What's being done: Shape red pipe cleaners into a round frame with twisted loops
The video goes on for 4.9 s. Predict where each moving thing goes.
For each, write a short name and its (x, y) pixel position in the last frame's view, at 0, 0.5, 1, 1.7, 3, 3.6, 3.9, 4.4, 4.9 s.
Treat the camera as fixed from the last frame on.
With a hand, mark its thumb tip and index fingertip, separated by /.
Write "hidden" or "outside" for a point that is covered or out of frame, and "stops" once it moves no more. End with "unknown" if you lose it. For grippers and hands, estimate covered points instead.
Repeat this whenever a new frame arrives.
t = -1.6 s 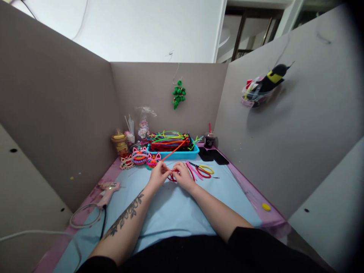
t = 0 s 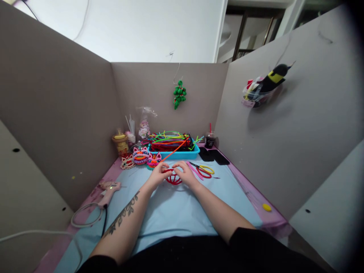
red pipe cleaner round frame: (173, 177) (173, 178) (172, 176) (174, 177) (174, 178) (170, 168) stops
left hand: (173, 172)/(168, 168) (173, 174)/(169, 170) (172, 175)/(171, 171) (173, 175)/(172, 169) (170, 169)/(172, 169) (164, 165)/(164, 163) stops

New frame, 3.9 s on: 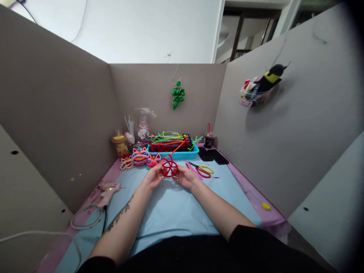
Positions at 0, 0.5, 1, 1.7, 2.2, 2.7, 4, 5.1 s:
red pipe cleaner round frame: (169, 168) (170, 170) (168, 170) (172, 171) (171, 172) (170, 179) (167, 181) (170, 174)
left hand: (163, 167)/(164, 162) (164, 166)/(165, 163) (163, 165)/(164, 163) (169, 173)/(170, 166) (170, 168)/(170, 171) (168, 173)/(165, 174) (166, 173)/(164, 175) (165, 166)/(166, 165)
right hand: (177, 167)/(176, 167) (177, 168)/(175, 167) (175, 168)/(174, 169) (175, 168)/(174, 170) (174, 170)/(175, 173) (176, 170)/(170, 165) (173, 172)/(170, 173) (175, 170)/(174, 166)

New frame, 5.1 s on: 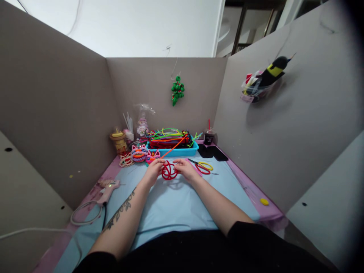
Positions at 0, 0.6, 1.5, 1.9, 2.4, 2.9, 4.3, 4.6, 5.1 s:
left hand: (164, 163)/(165, 162) (170, 166)/(169, 165) (173, 169)/(172, 170) (174, 169)/(172, 171) (172, 168)/(172, 170) (168, 165)/(167, 168) stops
right hand: (174, 167)/(174, 163) (174, 166)/(174, 166) (175, 167)/(175, 168) (179, 164)/(178, 166) (174, 166)/(174, 169) (179, 161)/(177, 162) (178, 161)/(176, 163) (172, 167)/(173, 169) (177, 166)/(175, 167)

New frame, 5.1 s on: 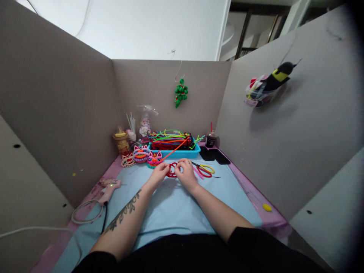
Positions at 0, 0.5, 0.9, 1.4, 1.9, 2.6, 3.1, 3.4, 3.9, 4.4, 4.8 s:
red pipe cleaner round frame: (172, 171) (171, 172) (165, 168) (169, 168) (171, 173) (172, 173) (171, 174) (171, 175) stops
left hand: (170, 167)/(170, 169) (170, 165)/(169, 171) (160, 163)/(161, 163) (163, 163)/(164, 165) (171, 167)/(170, 172) (173, 169)/(173, 170) (171, 169)/(171, 171) (171, 170)/(172, 173) (172, 171)/(171, 175) (172, 173)/(172, 177) (172, 169)/(172, 171)

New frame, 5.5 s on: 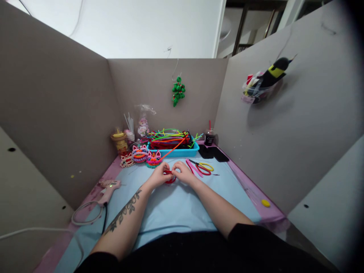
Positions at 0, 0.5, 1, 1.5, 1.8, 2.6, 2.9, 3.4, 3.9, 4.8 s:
red pipe cleaner round frame: (169, 177) (171, 177) (169, 178) (168, 181) (168, 181) (170, 171) (170, 171) (170, 170) (169, 174) (167, 163)
left hand: (173, 176)/(169, 170) (172, 177)/(169, 172) (172, 177)/(167, 170) (171, 180)/(168, 173) (171, 181)/(167, 173) (166, 164)/(168, 162) (168, 166)/(168, 169) (169, 169)/(169, 168) (170, 166)/(169, 170) (161, 161)/(162, 162)
right hand: (173, 172)/(173, 173) (173, 174)/(173, 177) (171, 171)/(169, 171) (170, 174)/(168, 173) (170, 174)/(168, 175) (176, 165)/(176, 168) (176, 165)/(174, 167) (174, 168)/(174, 170) (174, 170)/(173, 172) (176, 164)/(175, 160)

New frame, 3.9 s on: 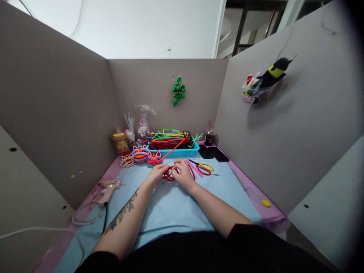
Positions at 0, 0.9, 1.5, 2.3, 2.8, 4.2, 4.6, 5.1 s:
red pipe cleaner round frame: (169, 174) (167, 163) (170, 170) (170, 172) (171, 173) stops
left hand: (170, 166)/(169, 170) (161, 161)/(162, 162) (169, 165)/(168, 168) (173, 170)/(169, 164) (171, 168)/(168, 164) (174, 174)/(170, 167) stops
right hand: (174, 170)/(173, 172) (176, 164)/(175, 160) (173, 168)/(172, 168) (175, 168)/(174, 169) (174, 169)/(170, 168) (173, 169)/(173, 172) stops

